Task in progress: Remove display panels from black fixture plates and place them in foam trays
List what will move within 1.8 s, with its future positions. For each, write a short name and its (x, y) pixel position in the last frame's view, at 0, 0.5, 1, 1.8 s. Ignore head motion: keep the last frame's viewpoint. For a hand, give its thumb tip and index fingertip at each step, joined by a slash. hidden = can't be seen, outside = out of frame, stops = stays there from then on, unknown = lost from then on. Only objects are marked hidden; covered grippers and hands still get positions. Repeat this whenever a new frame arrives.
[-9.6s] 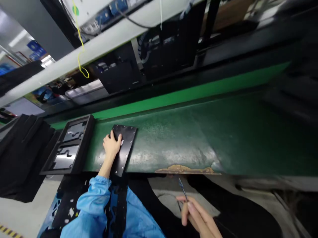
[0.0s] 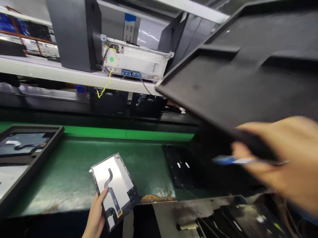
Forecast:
dark foam tray: hidden (127, 150) (119, 151) (119, 151)
display panel with flex cable: hidden hidden (89, 176) (131, 144)

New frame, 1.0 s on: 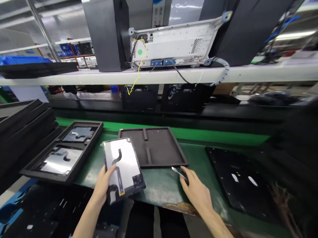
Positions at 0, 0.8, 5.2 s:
small metal pry tool: (178, 173) (186, 177) (147, 153)
display panel with flex cable: (123, 168) (164, 143) (157, 137)
left hand: (116, 165)/(115, 161) (176, 137)/(169, 128) unknown
right hand: (182, 175)/(180, 168) (191, 181)/(187, 176) (151, 155)/(151, 151)

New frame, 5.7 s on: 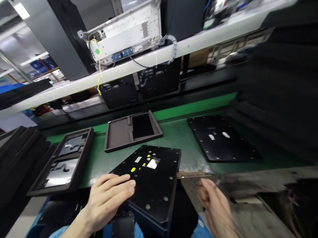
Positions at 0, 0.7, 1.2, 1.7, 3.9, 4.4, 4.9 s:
small metal pry tool: (196, 177) (181, 183) (173, 186) (176, 188) hidden hidden hidden
black fixture plate with yellow stickers: (148, 178) (149, 161) (151, 160) (152, 163) (153, 164) (150, 162) (151, 162)
left hand: (120, 197)/(133, 190) (120, 156)/(127, 146) (153, 146)/(149, 142) (157, 146)/(155, 145) (156, 156)/(154, 154) (162, 172)/(161, 164) (168, 180)/(163, 162)
right hand: (202, 179)/(202, 188) (196, 197)/(195, 201) (175, 191)/(171, 191) (177, 191)/(173, 188) (164, 161)/(160, 161) unknown

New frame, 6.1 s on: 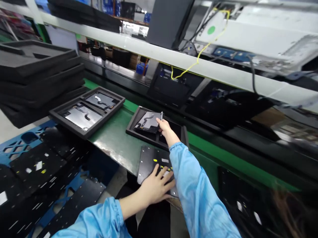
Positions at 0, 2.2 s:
black fixture plate with yellow stickers: (158, 171) outside
display panel with flex cable: (149, 122) (171, 131)
left hand: (173, 198)/(176, 181) (173, 219)/(168, 200)
right hand: (156, 118)/(156, 121) outside

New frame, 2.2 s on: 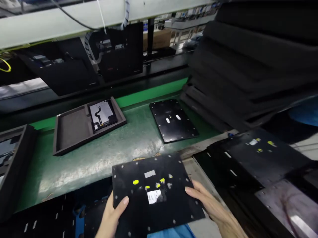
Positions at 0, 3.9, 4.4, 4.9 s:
small metal pry tool: hidden (90, 177) (99, 205) (138, 175)
black fixture plate with yellow stickers: (155, 192) (174, 118) stops
black fixture plate with one yellow dot: hidden hidden (72, 231) (102, 184)
right hand: (184, 186)/(179, 179) (95, 182)/(95, 170) (93, 217)/(87, 190) (141, 162)/(126, 159)

